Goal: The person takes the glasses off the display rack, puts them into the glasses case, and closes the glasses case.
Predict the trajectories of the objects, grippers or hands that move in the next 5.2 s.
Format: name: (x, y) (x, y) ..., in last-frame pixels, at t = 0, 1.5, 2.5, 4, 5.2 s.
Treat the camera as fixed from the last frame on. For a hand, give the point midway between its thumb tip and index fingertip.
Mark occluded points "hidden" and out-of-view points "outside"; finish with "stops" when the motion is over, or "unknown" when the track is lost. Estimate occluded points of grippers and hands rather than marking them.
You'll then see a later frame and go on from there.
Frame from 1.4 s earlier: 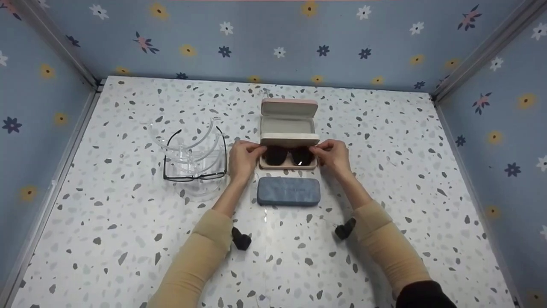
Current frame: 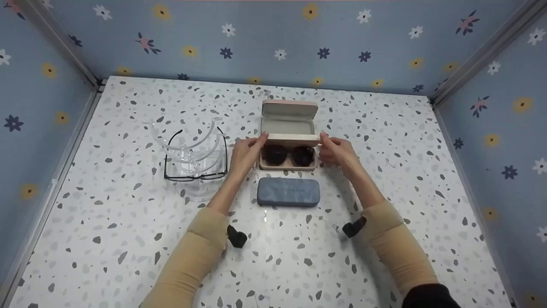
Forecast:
left hand: (258, 133) (259, 147) (260, 150) (240, 170) (148, 162)
right hand: (314, 134) (305, 142) (303, 152) (287, 142) (224, 157)

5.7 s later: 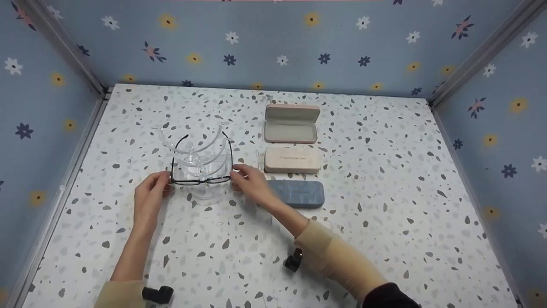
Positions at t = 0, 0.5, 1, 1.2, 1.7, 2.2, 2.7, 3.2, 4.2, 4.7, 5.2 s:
black-framed eyeglasses: (202, 180) (202, 180) (209, 190) (220, 196) (246, 199) (271, 196) (282, 185) (287, 170) (288, 166) (290, 163) (289, 161)
left hand: (164, 168) (170, 170) (177, 186) (191, 197) (220, 210) (245, 208) (251, 187) (251, 157) (258, 152) (264, 155) (264, 155)
right hand: (225, 165) (222, 169) (229, 170) (237, 169) (256, 168) (278, 165) (297, 162) (305, 155) (310, 144) (312, 142) (305, 148)

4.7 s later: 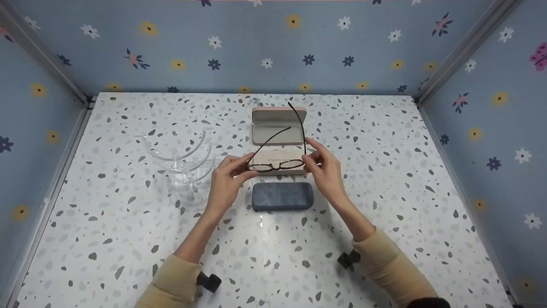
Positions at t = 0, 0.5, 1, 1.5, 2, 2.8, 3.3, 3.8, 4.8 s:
black-framed eyeglasses: (277, 165) (275, 163) (279, 155) (283, 142) (281, 131) stops
left hand: (250, 159) (250, 159) (252, 149) (255, 132) (254, 121) (252, 123) (253, 124) (246, 115) (254, 115)
right hand: (298, 144) (291, 149) (293, 148) (296, 132) (295, 123) (291, 125) (291, 125) (298, 116) (295, 115)

